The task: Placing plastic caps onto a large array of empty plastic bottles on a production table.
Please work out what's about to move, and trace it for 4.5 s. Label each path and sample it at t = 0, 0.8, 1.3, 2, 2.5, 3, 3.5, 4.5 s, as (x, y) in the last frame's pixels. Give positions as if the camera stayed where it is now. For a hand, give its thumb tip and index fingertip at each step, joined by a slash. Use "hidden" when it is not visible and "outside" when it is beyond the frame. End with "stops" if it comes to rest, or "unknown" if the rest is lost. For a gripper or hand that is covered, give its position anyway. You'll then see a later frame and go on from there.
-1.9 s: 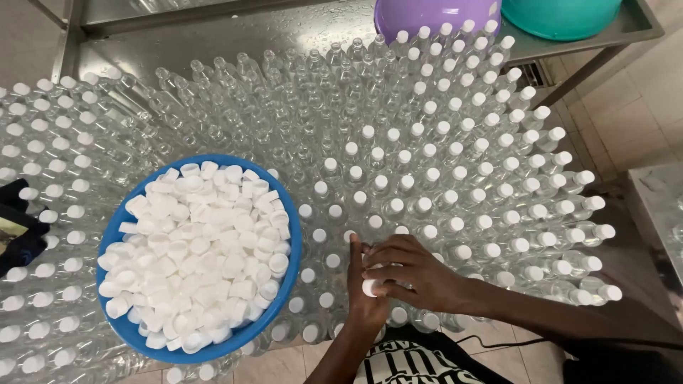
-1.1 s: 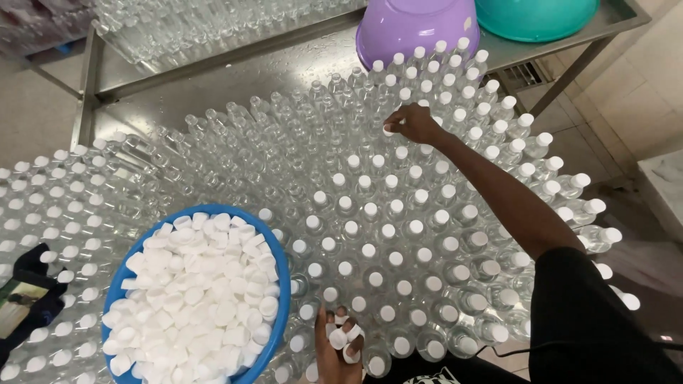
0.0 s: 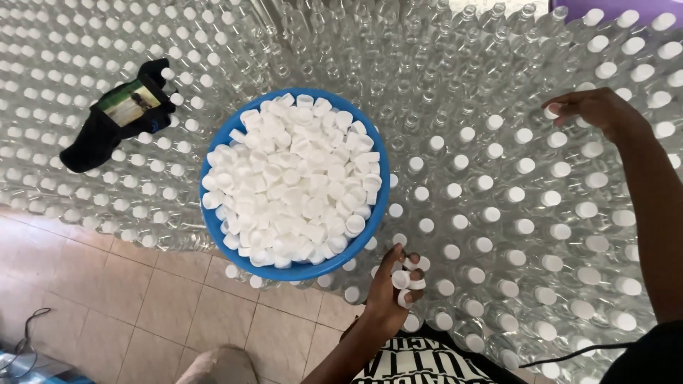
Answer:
handful of white caps: (409, 281) (439, 308) (438, 292) (417, 276) (423, 275) (438, 270) (421, 277) (433, 268)
white bottle cap: hidden (439, 283) (494, 197) (583, 58) (576, 66) (579, 67) (578, 60) (578, 60)
left hand: (399, 244)/(399, 259) (431, 258)/(464, 286) (434, 246)/(456, 260) (421, 260)/(425, 246) (429, 259)/(431, 252) (441, 244)/(455, 235) (422, 245)/(445, 240) (429, 241)/(439, 243)
right hand: (555, 107)/(548, 104) (445, 287)/(431, 273) (501, 202)/(497, 195) (563, 63)/(576, 57) (574, 54)/(568, 57) (583, 61)/(575, 57) (501, 142)/(493, 127) (578, 94)/(588, 77)

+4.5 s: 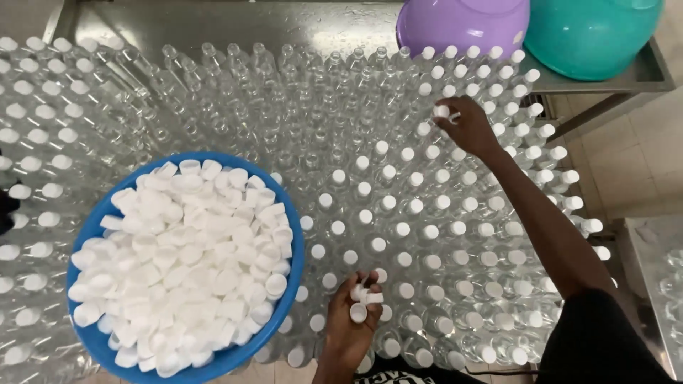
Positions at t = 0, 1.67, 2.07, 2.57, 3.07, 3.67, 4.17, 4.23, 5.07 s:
handful of white caps: (364, 301) (361, 271) (363, 272) (349, 285) (338, 295) (346, 283) (351, 279) (352, 277) (342, 303)
white bottle cap: (441, 111) hidden (417, 70) stops
white bottle cap: hidden hidden (372, 233) (396, 112) (406, 45) (405, 45) (411, 42) (412, 41) (439, 27)
left hand: (353, 276)/(362, 275) (357, 259)/(355, 251) (361, 258)/(360, 240) (347, 264)/(349, 255) (326, 268)/(339, 269) (340, 262)/(346, 260) (348, 259)/(354, 250) (349, 259)/(355, 249) (333, 273)/(340, 269)
right hand: (433, 117)/(436, 103) (387, 115)/(380, 104) (382, 273)/(376, 256) (396, 134)/(389, 124) (398, 52)/(405, 49) (398, 46)/(404, 51) (395, 42)/(404, 39) (390, 61)/(396, 55) (384, 91)/(383, 75)

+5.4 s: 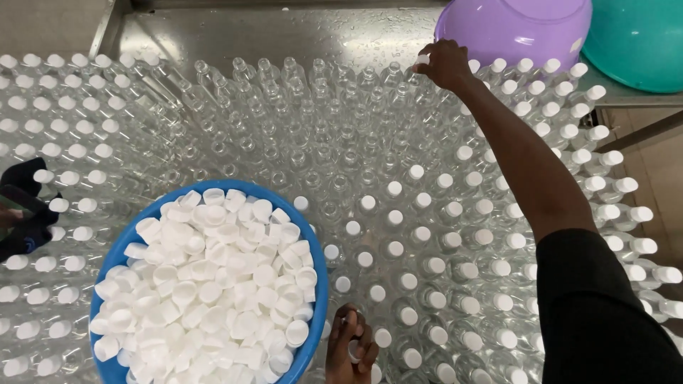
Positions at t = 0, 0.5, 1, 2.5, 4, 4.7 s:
handful of white caps: (353, 343) (362, 341) (361, 339) (379, 325) hidden hidden
white bottle cap: (422, 61) (420, 55) (421, 61) (453, 68) stops
white bottle cap: hidden hidden hidden (374, 302) (432, 90) (437, 90)
white bottle cap: hidden hidden hidden hidden (383, 340) (398, 338)
left hand: (348, 312)/(356, 307) (358, 306)/(363, 304) (358, 307)/(362, 303) (355, 294)/(397, 295) (381, 326)/(384, 322) (396, 329)/(365, 282)
right hand: (409, 65)/(420, 54) (415, 61)/(421, 48) (416, 67)/(422, 57) (387, 262)/(372, 248) (426, 86)/(427, 87) (409, 309)/(383, 281)

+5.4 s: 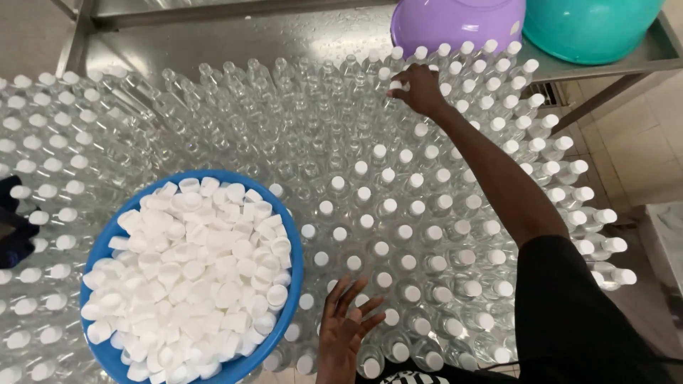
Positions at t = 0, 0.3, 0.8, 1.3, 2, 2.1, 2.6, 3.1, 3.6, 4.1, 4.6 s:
handful of white caps: hidden hidden hidden hidden hidden hidden hidden hidden hidden (182, 280) (127, 286)
left hand: (354, 305)/(345, 276) (347, 306)/(343, 282) (357, 305)/(366, 293) (262, 332)/(250, 313) (264, 308)/(223, 264) (258, 320)/(211, 268) (208, 300)/(154, 259) (187, 278)/(160, 253) (196, 269)/(177, 247) (190, 268)/(180, 268) (141, 264)/(140, 275)
right hand: (386, 93)/(393, 81) (390, 89)/(395, 87) (399, 97)/(392, 93) (396, 90)/(397, 86) (493, 249)/(490, 209) (499, 269)/(496, 230) (463, 323)/(466, 289) (453, 329)/(455, 298) (443, 331)/(443, 302) (430, 335)/(427, 311) (439, 349)/(438, 323)

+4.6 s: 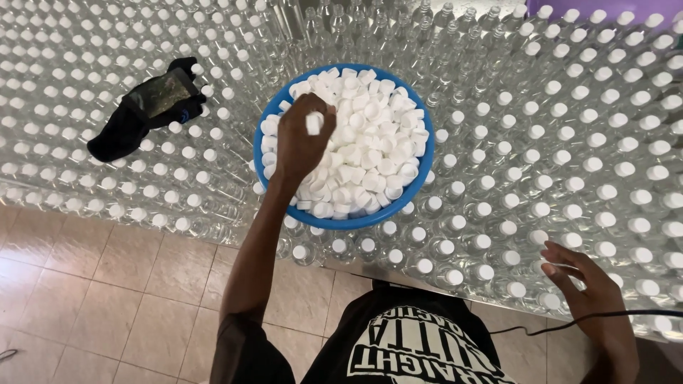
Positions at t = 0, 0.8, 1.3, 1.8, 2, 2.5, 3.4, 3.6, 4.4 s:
handful of white caps: (315, 123) (402, 162) (466, 189) (462, 204) (459, 221) (442, 229) (463, 216) (466, 208) (475, 227)
white bottle cap: hidden (425, 131) (517, 151) (589, 74) (584, 56) (556, 56) (550, 62) (553, 63) (569, 72)
left hand: (330, 107)/(325, 117) (397, 113)/(408, 122) (467, 149)/(482, 158) (457, 175)/(469, 181) (451, 193)/(457, 199) (431, 204)/(440, 210) (456, 192)/(460, 196) (459, 183)/(461, 188) (477, 194)/(483, 207)
right hand: (546, 266)/(545, 248) (398, 151)/(401, 110) (467, 172)/(475, 149) (545, 97)/(559, 78) (554, 67)/(563, 64) (537, 62)/(539, 65) (542, 63)/(544, 66) (524, 82)/(533, 63) (498, 212)/(486, 208)

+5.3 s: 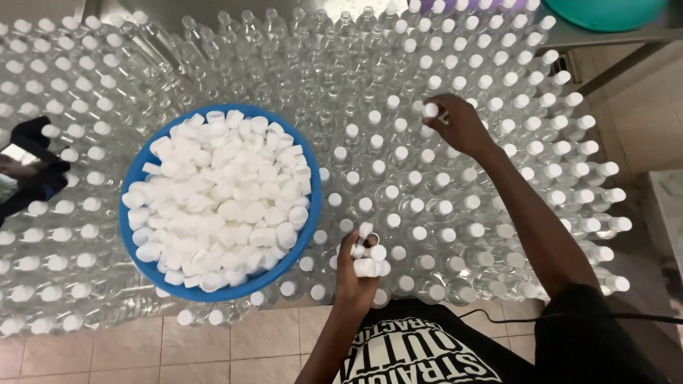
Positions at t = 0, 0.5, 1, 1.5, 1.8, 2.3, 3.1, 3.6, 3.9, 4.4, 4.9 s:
handful of white caps: (369, 256) (360, 259) (365, 256) (369, 246) (368, 254) (384, 252) (351, 261) (363, 252) (358, 238) (369, 241) (367, 248)
white bottle cap: (430, 110) (410, 86) (410, 84) (407, 87) (408, 87) (411, 88) hidden hidden hidden hidden hidden
white bottle cap: hidden hidden hidden hidden (364, 228) (380, 219) (401, 60) (402, 67) (399, 66) (404, 85) hidden
white bottle cap: hidden hidden hidden hidden hidden hidden hidden hidden (366, 228) (373, 229) (389, 81)
left hand: (376, 248)/(374, 228) (348, 235)/(355, 239) (353, 232)/(359, 237) (357, 219)/(363, 226) (355, 228)/(367, 231) (369, 218)/(382, 221) (329, 236)/(341, 234) (347, 225)/(353, 231) (342, 212)/(350, 216) (355, 211)/(366, 210) (351, 219)/(359, 224)
right hand: (423, 119)/(427, 101) (405, 95)/(408, 81) (404, 82)/(404, 86) (403, 82)/(402, 82) (391, 114)/(388, 99) (375, 222)/(367, 210) (393, 66)/(398, 59) (398, 65)/(397, 64) (398, 64)/(398, 62) (377, 236)/(370, 229) (386, 89)/(383, 80)

